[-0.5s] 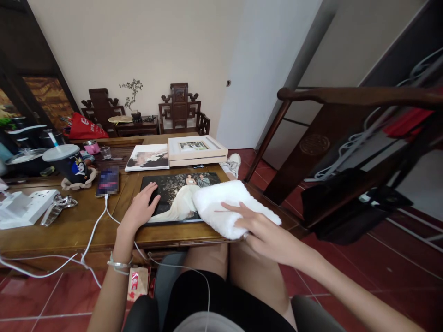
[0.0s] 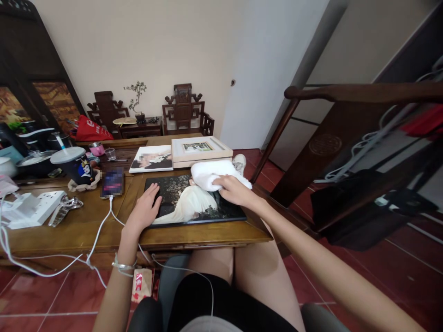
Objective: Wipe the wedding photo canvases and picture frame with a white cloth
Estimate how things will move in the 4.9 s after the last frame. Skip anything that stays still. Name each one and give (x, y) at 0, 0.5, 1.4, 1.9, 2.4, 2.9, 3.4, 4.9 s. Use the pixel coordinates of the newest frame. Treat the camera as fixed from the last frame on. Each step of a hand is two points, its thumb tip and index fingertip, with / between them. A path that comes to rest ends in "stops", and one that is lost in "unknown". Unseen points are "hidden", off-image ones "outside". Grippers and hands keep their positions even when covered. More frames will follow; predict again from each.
white cloth: (217, 175) (236, 211) (232, 218) (203, 172) (219, 221) (197, 173) (203, 218) (190, 186)
right hand: (225, 191)/(212, 192) (252, 236)/(228, 232) (248, 250)/(225, 250) (203, 185)/(193, 186) (232, 250)/(206, 250) (196, 184)/(184, 184) (215, 247)/(193, 248) (183, 202)/(171, 198)

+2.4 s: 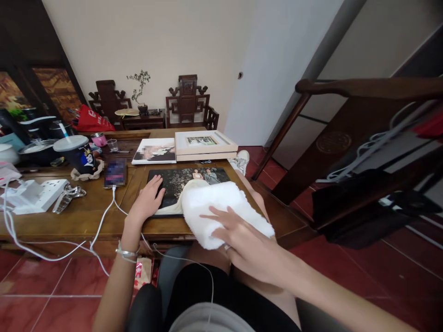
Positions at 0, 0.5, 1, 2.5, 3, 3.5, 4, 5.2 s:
white cloth: (221, 213) (201, 166) (206, 210) (193, 179) (199, 203) (175, 166) (201, 168) (220, 167)
right hand: (234, 242)/(208, 241) (199, 177)/(187, 177) (217, 238)/(195, 238) (185, 194)/(173, 190) (214, 226)/(194, 229) (169, 173)/(159, 174) (204, 177)/(193, 180) (226, 182)/(215, 184)

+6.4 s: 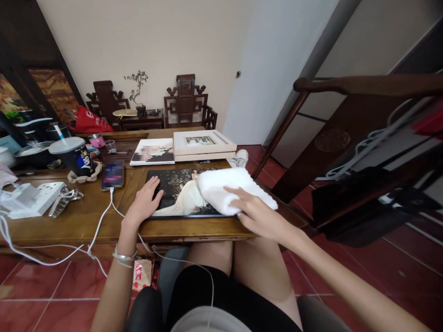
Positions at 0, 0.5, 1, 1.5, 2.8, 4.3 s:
white cloth: (232, 190) (221, 175) (222, 176) (230, 199) (208, 169) (205, 210)
right hand: (244, 214)/(226, 212) (231, 192)/(220, 195) (234, 194)/(220, 197) (243, 225)/(221, 223) (209, 183)/(196, 183) (211, 239)/(188, 235)

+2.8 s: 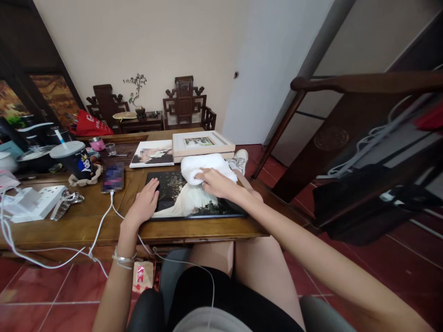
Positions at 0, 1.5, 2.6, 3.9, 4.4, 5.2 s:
white cloth: (207, 170) (204, 211) (196, 216) (202, 180) (166, 169) (222, 189)
right hand: (208, 184)/(196, 184) (210, 239)/(188, 236) (201, 248)/(181, 246) (201, 193)/(189, 194) (158, 179)/(151, 180) (233, 212)/(216, 212)

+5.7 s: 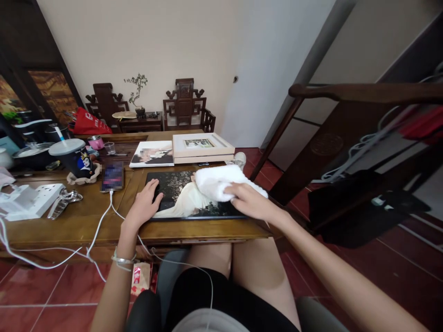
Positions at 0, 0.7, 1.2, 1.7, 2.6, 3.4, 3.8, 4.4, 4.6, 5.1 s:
white cloth: (226, 183) (232, 191) (229, 193) (222, 178) (210, 169) (202, 179) (201, 182) (195, 182) (190, 172) (196, 215)
right hand: (237, 201)/(226, 204) (245, 213)/(230, 214) (246, 213)/(233, 216) (233, 195)/(222, 197) (210, 181)/(199, 183) (202, 193)/(189, 193) (200, 198)/(186, 195) (195, 201)/(181, 199) (187, 183)/(176, 183) (203, 243)/(182, 242)

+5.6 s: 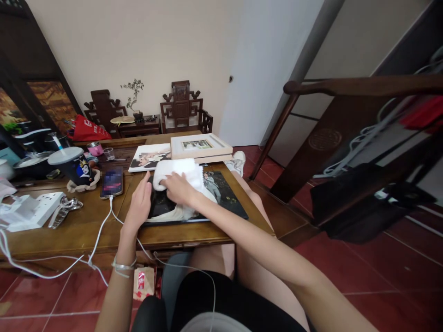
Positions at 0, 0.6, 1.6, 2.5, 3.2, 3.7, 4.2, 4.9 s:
white cloth: (179, 175) (227, 196) (297, 148) (278, 158) (223, 191) (222, 190) (222, 187) (226, 197)
dark wedding photo canvas with white back: (193, 196) (193, 196) (236, 131) (190, 189) (189, 195) stops
left hand: (149, 183)/(150, 172) (152, 189)/(143, 181) (174, 188)/(167, 181) (145, 189)/(144, 183) (158, 203)/(148, 193) (158, 204)/(148, 198) (160, 197)/(158, 188) (155, 196)/(154, 187)
right hand: (172, 190)/(162, 188) (242, 221)/(222, 219) (253, 136)/(264, 131) (267, 170)/(279, 169) (232, 207)/(212, 211) (231, 208)/(213, 211) (229, 205)/(211, 206) (242, 216)/(217, 216)

